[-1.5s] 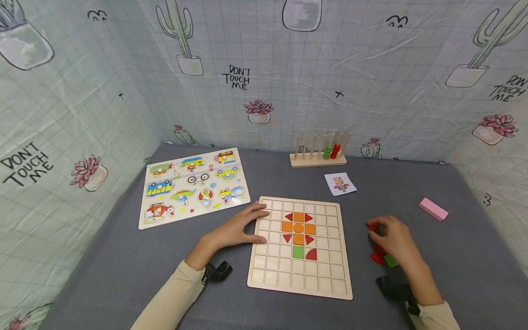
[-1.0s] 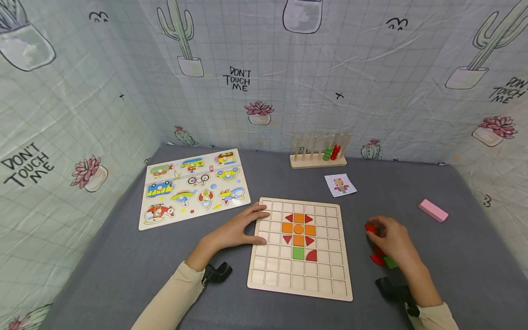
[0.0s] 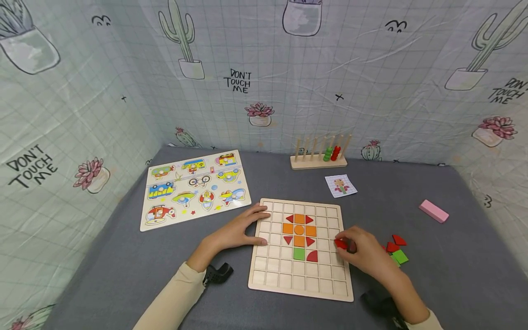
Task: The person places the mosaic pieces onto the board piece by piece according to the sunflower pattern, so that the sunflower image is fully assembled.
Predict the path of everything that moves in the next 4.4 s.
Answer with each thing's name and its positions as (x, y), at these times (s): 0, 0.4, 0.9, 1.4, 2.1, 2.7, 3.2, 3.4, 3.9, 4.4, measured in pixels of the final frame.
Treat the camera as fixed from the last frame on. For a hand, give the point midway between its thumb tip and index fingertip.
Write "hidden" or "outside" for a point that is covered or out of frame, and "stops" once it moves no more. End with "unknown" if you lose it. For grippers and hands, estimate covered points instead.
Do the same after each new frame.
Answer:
red quarter-circle piece: (341, 244) (327, 253) (324, 255) stops
red quarter-circle piece: (380, 250) (380, 250) (380, 250) (380, 250) hidden hidden (380, 249) (379, 247) (377, 242) (369, 240)
right hand: (336, 247) (322, 256) (320, 259) (320, 259) (335, 249) (370, 244) (378, 250) (377, 248) (375, 247) (367, 244)

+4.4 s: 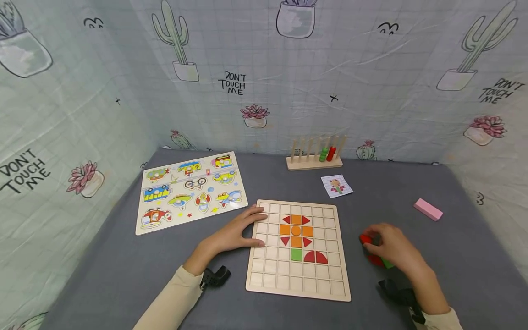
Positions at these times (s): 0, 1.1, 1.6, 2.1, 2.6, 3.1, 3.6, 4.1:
red quarter-circle piece: (365, 239) (311, 247) (291, 252) (284, 256) (284, 253) stops
right hand: (363, 243) (308, 251) (289, 256) (280, 260) (280, 258) (278, 256) (283, 253) (311, 248)

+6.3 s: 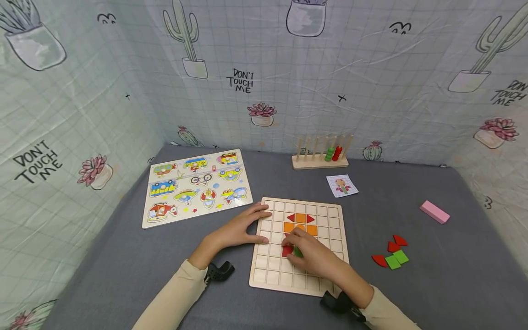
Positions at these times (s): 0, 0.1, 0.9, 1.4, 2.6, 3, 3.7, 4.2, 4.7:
right hand: (283, 254) (283, 254) (285, 255) (284, 247) (282, 253) (284, 256) (289, 249) (315, 246) (350, 243)

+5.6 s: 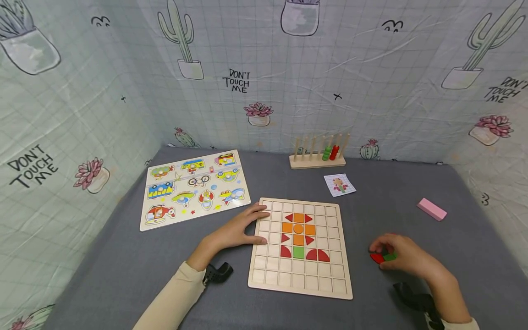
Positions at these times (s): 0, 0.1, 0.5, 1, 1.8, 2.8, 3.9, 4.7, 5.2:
red quarter-circle piece: (377, 258) (376, 258) (370, 247) (365, 248) (365, 248) (332, 244) (280, 253) (273, 254) (274, 251)
right hand: (376, 262) (376, 262) (367, 251) (362, 244) (360, 251) (328, 249) (277, 258) (270, 258) (270, 255)

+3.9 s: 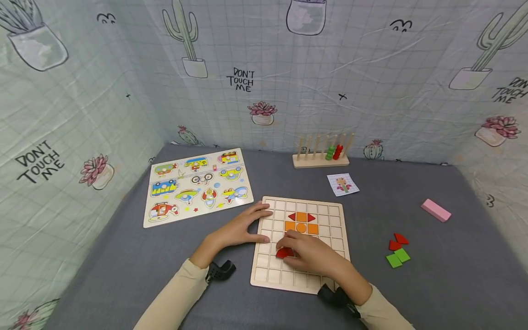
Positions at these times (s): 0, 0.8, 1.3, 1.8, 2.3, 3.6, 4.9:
right hand: (279, 257) (273, 257) (273, 254) (273, 251) (285, 242) (284, 241) (291, 239)

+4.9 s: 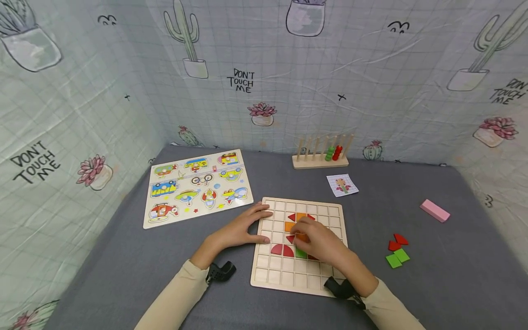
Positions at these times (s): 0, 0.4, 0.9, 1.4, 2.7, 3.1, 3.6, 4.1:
green square piece: (401, 255) (401, 255) (401, 255) (401, 255) (401, 254) (396, 251) (386, 246) (377, 245)
red triangle piece: (394, 246) (394, 246) hidden hidden (392, 245) (389, 242) (384, 237) (381, 231)
right hand: (292, 239) (317, 234) (355, 232) (379, 238) (402, 257) (396, 255) (386, 249) (376, 249)

